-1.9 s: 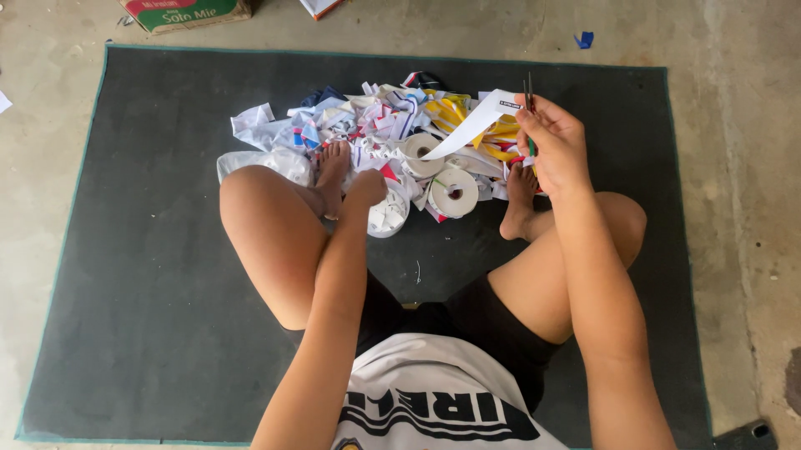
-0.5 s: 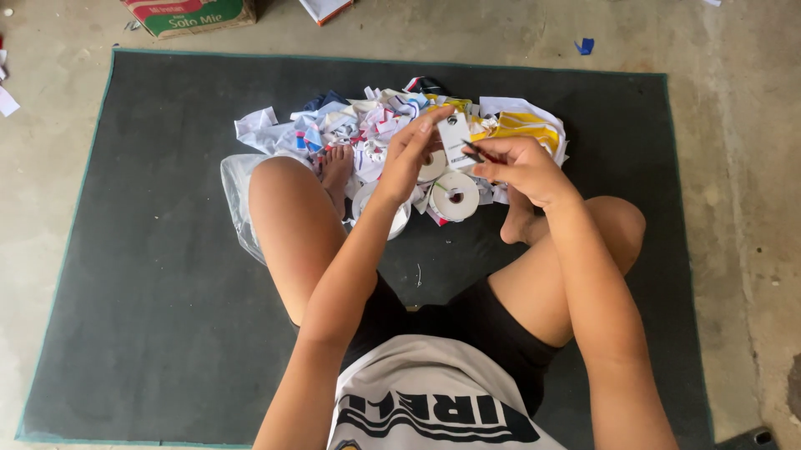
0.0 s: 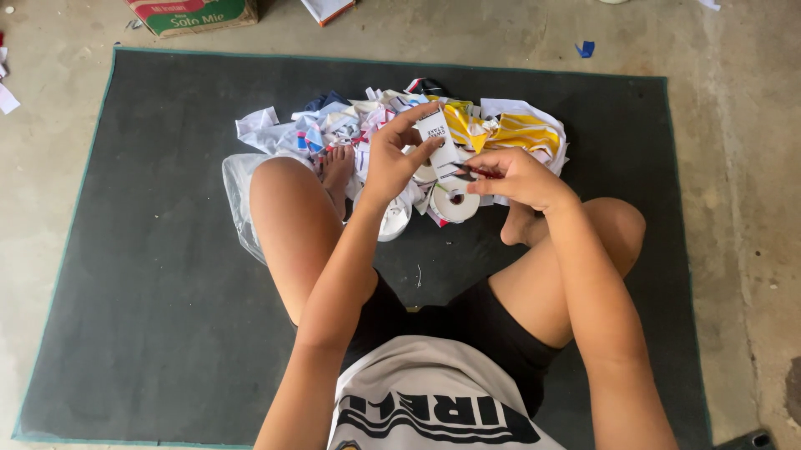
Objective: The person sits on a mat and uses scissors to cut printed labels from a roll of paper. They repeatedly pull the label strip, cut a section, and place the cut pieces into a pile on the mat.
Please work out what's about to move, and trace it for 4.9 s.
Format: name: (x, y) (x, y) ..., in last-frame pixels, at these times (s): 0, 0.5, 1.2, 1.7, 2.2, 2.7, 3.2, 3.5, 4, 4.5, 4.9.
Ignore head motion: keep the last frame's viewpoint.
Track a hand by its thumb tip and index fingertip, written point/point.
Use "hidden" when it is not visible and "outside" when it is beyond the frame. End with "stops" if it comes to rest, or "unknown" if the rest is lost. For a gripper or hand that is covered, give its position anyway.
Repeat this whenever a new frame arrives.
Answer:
small black thread snips: (473, 171) (491, 130) (497, 127) (500, 127) (526, 117) (540, 120) (525, 122) (521, 144) (508, 140) (496, 141) (489, 143)
white printed label strip: (441, 145) (442, 160) (441, 141) (448, 155) (448, 155) (448, 154) (451, 155) (452, 156) (460, 162) (465, 163) (468, 162)
left hand: (442, 142)/(434, 101) (442, 155)/(443, 123) (451, 152)/(452, 124) (454, 166)/(455, 119) (455, 166)/(455, 120) (455, 165)/(456, 119) (458, 167)/(458, 119) (459, 167)/(460, 119) (465, 172)/(466, 123) (471, 176)/(474, 124) (473, 176)/(474, 124)
right hand: (465, 187)/(456, 167) (491, 145)/(491, 126) (498, 136)/(500, 114) (498, 133)/(507, 106) (524, 122)/(533, 99) (545, 127)/(553, 99) (527, 124)/(537, 100) (516, 123)/(527, 122) (501, 125)/(516, 122) (490, 145)/(505, 116) (489, 151)/(496, 116)

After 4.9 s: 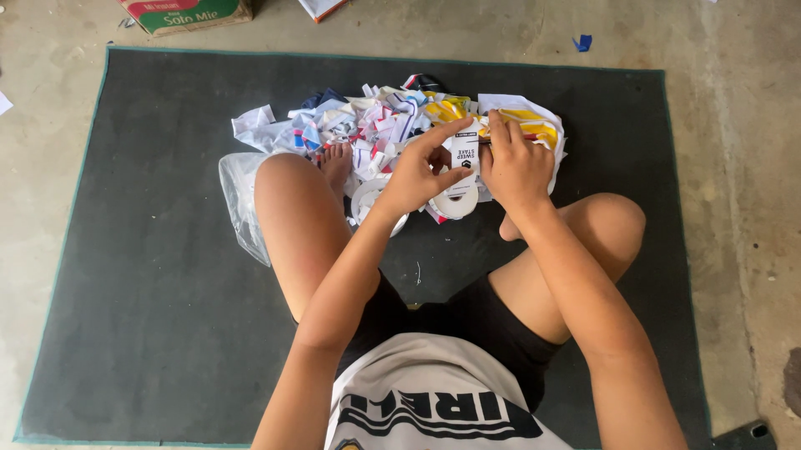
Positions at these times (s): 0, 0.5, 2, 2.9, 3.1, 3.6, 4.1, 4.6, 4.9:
small black thread snips: (486, 139) (485, 140) (483, 142) hidden hidden hidden (501, 129) (496, 142) (502, 139)
left hand: (470, 172)/(471, 119) (471, 171)/(471, 118) (471, 173)/(473, 121) (472, 176)/(475, 124) (472, 176)/(475, 123) (473, 177)/(475, 123) (463, 167)/(460, 112) (455, 164)/(456, 111) (458, 169)/(462, 115)
right hand: (486, 146)/(493, 111) (486, 146)/(491, 113) (489, 147)/(490, 117) (493, 148)/(487, 121) (494, 150)/(488, 122) (489, 147)/(487, 118) (488, 129)/(498, 120) (487, 152)/(470, 136) (486, 156)/(472, 131)

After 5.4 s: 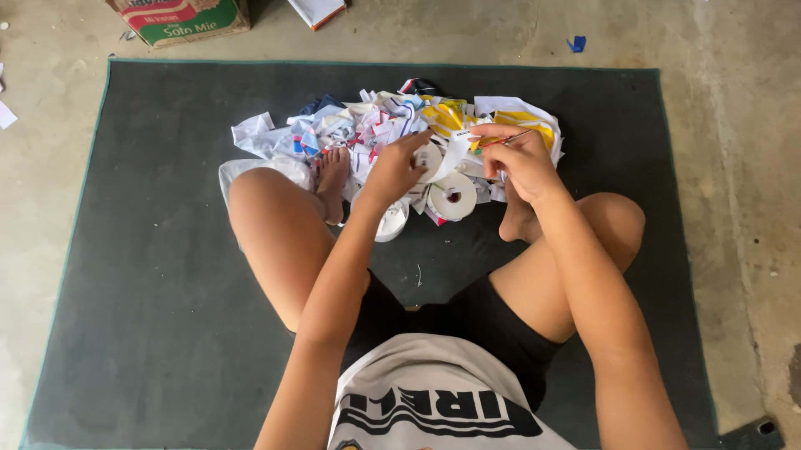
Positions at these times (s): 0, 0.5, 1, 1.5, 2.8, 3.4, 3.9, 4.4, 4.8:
small black thread snips: (506, 140) (502, 138) (496, 138) (502, 137) (486, 153) (497, 138) (494, 141) stops
white printed label strip: (454, 154) (453, 152) (452, 152) (461, 142) (434, 137) (455, 155) (450, 146) (453, 159) (459, 168)
left hand: (425, 171)/(435, 134) (386, 207)/(384, 202) (388, 205)/(392, 194) (459, 187)/(436, 142) (436, 144)/(430, 110) (457, 169)/(452, 116) (456, 161)/(441, 115) (445, 144)/(450, 117) (453, 149)/(465, 129)
right hand: (486, 152)/(475, 132) (482, 147)/(473, 129) (484, 148)/(474, 130) (487, 136)/(482, 122) (471, 160)/(466, 154) (476, 139)/(496, 121) (483, 135)/(500, 113) (487, 136)/(500, 118) (488, 139)/(500, 120)

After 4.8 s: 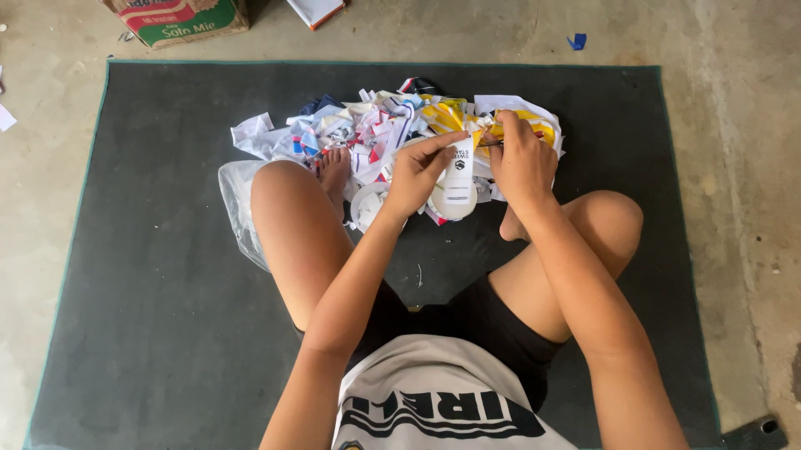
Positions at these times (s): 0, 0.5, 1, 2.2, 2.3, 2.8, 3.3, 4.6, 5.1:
left hand: (454, 149)/(466, 129) (469, 173)/(469, 129) (465, 168)/(462, 121) (461, 168)/(457, 118) (463, 170)/(459, 120) (468, 176)/(470, 128) stops
right hand: (489, 138)/(501, 119) (484, 140)/(502, 123) (490, 137)/(505, 119) (489, 129)/(491, 119) (486, 126)/(490, 116) (482, 125)/(483, 116) stops

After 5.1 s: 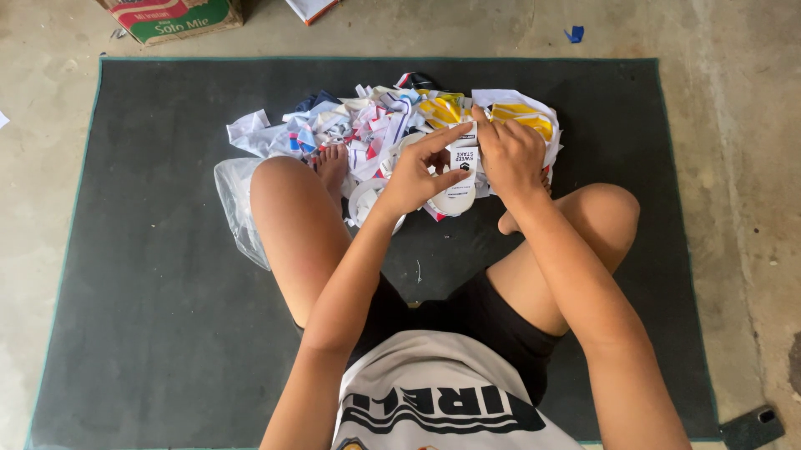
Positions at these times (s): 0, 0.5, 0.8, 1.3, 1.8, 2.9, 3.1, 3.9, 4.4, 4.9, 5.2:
small black thread snips: hidden hidden hidden hidden hidden (504, 109) (515, 128) (548, 117) (550, 120) (550, 122) (534, 120)
white printed label strip: (463, 160) (462, 158) (463, 158) (463, 160) (464, 162) (458, 151) (458, 150) (481, 135) (487, 136) (490, 135) (475, 136)
left hand: (468, 175)/(469, 125) (466, 172)/(468, 123) (466, 172)/(469, 123) (467, 175)/(470, 126) (469, 177)/(471, 129) (463, 170)/(461, 117) (463, 171)/(461, 117) (406, 165)/(407, 154) (370, 197)/(368, 188) (373, 188)/(371, 171) (450, 159)/(441, 123)
right hand: (490, 123)/(477, 107) (492, 121)/(480, 90) (491, 123)/(478, 91) (494, 124)/(482, 89) (492, 123)/(478, 89) (499, 110)/(495, 93) (480, 129)/(476, 121) (510, 108)/(506, 104) (515, 108)/(511, 106) (515, 111)/(513, 107) (498, 116)/(495, 109)

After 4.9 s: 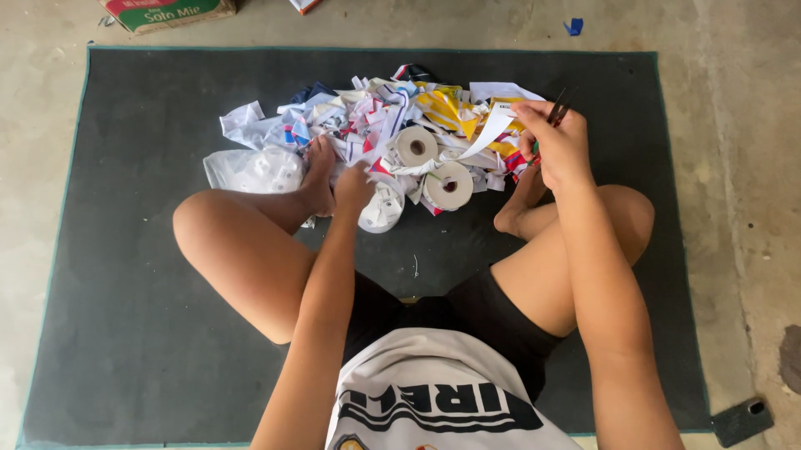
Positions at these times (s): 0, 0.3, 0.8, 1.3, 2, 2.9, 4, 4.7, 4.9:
small black thread snips: (552, 117) (535, 115) (511, 119) (478, 151) (490, 137) (497, 118) hidden hidden hidden
white printed label strip: (491, 130) (476, 131) (467, 108) (432, 120) (431, 122) (452, 147) (463, 152) stops
left hand: (370, 183)/(368, 166) (449, 154)/(441, 117) (473, 116)/(478, 79) (433, 112)/(432, 78) (436, 131)/(437, 77) (459, 152)/(467, 107) (469, 161)/(476, 109) stops
right hand: (517, 106)/(514, 102) (499, 111)/(496, 103) (472, 114)/(469, 115) (448, 167)/(446, 168) (460, 148)/(454, 135) (494, 117)/(496, 102) (489, 111)/(485, 91) stops

